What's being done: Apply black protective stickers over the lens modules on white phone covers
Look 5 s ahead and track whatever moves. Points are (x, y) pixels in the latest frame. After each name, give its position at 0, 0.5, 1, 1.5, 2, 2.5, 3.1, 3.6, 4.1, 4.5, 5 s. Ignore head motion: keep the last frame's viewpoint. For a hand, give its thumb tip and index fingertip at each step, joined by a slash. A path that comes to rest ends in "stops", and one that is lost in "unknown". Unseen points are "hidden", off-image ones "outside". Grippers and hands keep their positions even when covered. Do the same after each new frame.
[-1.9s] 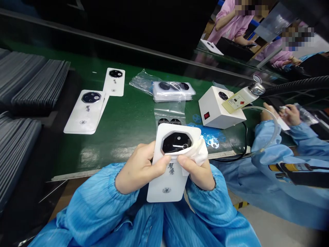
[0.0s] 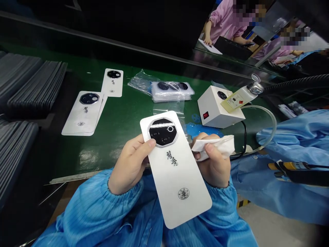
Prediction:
white phone cover with black lens module: (174, 167) (165, 119) (184, 132) (173, 135) (184, 156) (193, 151) (186, 136) (188, 138) (193, 146) (186, 139) (174, 140)
white wiping cloth: (216, 146) (196, 167) (205, 143) (208, 165) (203, 170) (196, 166) (191, 162) (194, 163) (195, 171) (198, 174) (202, 174)
left hand: (161, 139)/(164, 138) (155, 127)/(156, 127) (173, 150)/(171, 137) (164, 164)/(173, 167) (170, 169)/(177, 170) (170, 164)/(172, 171) (167, 158)/(170, 157) (169, 163)/(171, 158) (168, 168)/(172, 171) (166, 163)/(173, 159) (165, 168)/(171, 159)
right hand: (206, 144)/(203, 150) (182, 162)/(187, 159) (193, 138)/(195, 136) (188, 168)/(191, 163) (175, 173)/(180, 166) (173, 166)/(180, 170) (174, 163)/(173, 166) (176, 165)/(176, 165) (175, 175)/(178, 174) (177, 172)/(178, 168) (180, 174)/(182, 170)

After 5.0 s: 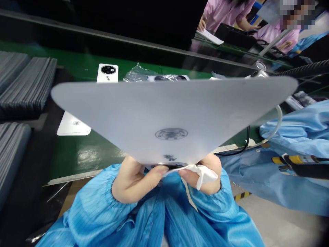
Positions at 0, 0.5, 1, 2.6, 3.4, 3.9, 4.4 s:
white phone cover with black lens module: (171, 137) (177, 131) (180, 136) (163, 172) (176, 157) (169, 169) (169, 168)
white wiping cloth: (202, 174) (201, 168) (191, 159) (196, 151) (188, 152) (180, 161) (179, 165)
left hand: (162, 167)/(168, 158) (165, 166)/(179, 160) (167, 161)/(166, 174) (167, 156)/(171, 150) (169, 161)/(170, 159) (165, 158)/(161, 178) (166, 162)/(160, 175)
right hand: (178, 173)/(181, 169) (178, 168)/(178, 166) (173, 165)/(178, 166) (190, 155)/(184, 154) (174, 159)/(179, 151) (166, 170)/(170, 164) (164, 173)/(167, 163)

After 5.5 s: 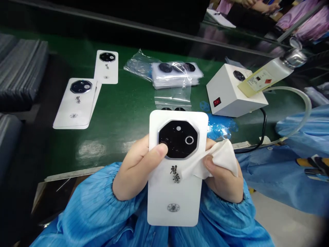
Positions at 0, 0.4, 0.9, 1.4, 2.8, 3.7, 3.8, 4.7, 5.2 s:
white phone cover with black lens module: (176, 170) (181, 180) (179, 190) (183, 193) (192, 190) (188, 193) (188, 193) (182, 192) (183, 176)
white wiping cloth: (215, 159) (206, 163) (201, 172) (212, 176) (217, 181) (213, 182) (212, 181) (211, 166) (197, 159)
left hand: (166, 143)/(177, 146) (177, 156)/(180, 170) (177, 171)/(168, 187) (179, 174)/(184, 185) (185, 175)/(212, 176) (185, 183)/(177, 198) (184, 183)/(176, 197) (170, 153)/(179, 176) (180, 160)/(180, 168)
right hand: (203, 159)/(195, 154) (184, 165)/(193, 168) (181, 171)/(196, 183) (188, 177)/(204, 190) (190, 180)/(204, 185) (186, 180)/(208, 188) (186, 179)/(206, 188) (187, 171)/(189, 172) (181, 163)/(197, 169)

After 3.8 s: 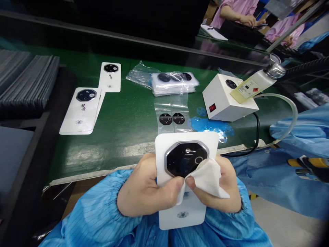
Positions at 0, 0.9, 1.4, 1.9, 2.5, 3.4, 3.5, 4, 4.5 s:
white phone cover with black lens module: (184, 183) (179, 181) (182, 169) hidden hidden hidden hidden hidden hidden
white wiping cloth: (207, 178) (206, 165) (194, 160) (202, 142) (194, 133) (195, 114) (193, 117) (197, 117) hidden
white phone cover with black lens module: (81, 110) (81, 110) (81, 110) (81, 110) (81, 110) (82, 111) (92, 116) (94, 113) (171, 130)
left hand: (182, 180)/(175, 193) (170, 154)/(178, 174) (179, 161)/(179, 169) unknown
right hand: (184, 177)/(202, 184) (185, 170)/(187, 170) (179, 164)/(194, 168) (187, 142)/(186, 146) (182, 133)/(184, 139) (190, 115)/(191, 112) (188, 117)/(188, 112) (193, 120)/(196, 112) (192, 118)/(188, 102)

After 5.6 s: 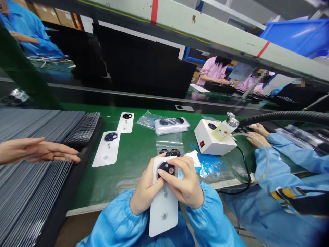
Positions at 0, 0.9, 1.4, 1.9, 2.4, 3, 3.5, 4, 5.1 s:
white phone cover with black lens module: (164, 197) (166, 197) (166, 197) (167, 188) (169, 180) (170, 189) (171, 196) (171, 201) (172, 209)
blue translucent lens film: (166, 169) (171, 178) (172, 180) (171, 177) (173, 175) (171, 174) (173, 176) (173, 178) (217, 161)
left hand: (166, 173)/(164, 155) (172, 184)/(173, 158) (172, 186)/(172, 158) (170, 183)/(172, 156) (173, 183)/(175, 156) (171, 182)/(166, 150) (173, 184)/(173, 157) (175, 187)/(176, 159) (175, 193)/(176, 164)
right hand: (173, 175)/(163, 169) (178, 168)/(176, 171) (178, 171)/(177, 172) (176, 171)/(175, 174) (179, 167)/(178, 170) (176, 173)/(176, 177) (181, 177)/(181, 182) (178, 176)/(173, 180) (217, 157)/(216, 158)

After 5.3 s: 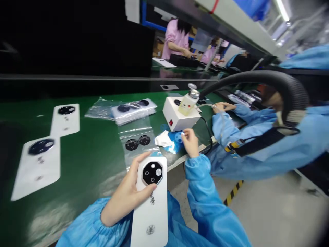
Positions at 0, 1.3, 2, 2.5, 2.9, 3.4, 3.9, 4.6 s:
white wiping cloth: (164, 140) (164, 140) (164, 140) (164, 140) (164, 140) (164, 140) (161, 140) (157, 141)
white phone cover with black lens module: (151, 202) (165, 203) (91, 239) (98, 238) (104, 231) (103, 222) (109, 214) (117, 182)
left hand: (154, 179)/(150, 153) (170, 186)/(159, 155) (115, 208)/(67, 162) (114, 209)/(82, 162) (119, 206)/(89, 159) (122, 202)/(79, 165) (120, 198)/(89, 161) (117, 166)/(95, 145)
right hand: (182, 131)/(182, 130) (180, 136)/(180, 135) (145, 145)/(145, 136) (146, 144)/(146, 137) (146, 144)/(146, 137) (146, 144)/(146, 136) (147, 141)/(147, 134) (157, 136)/(161, 137)

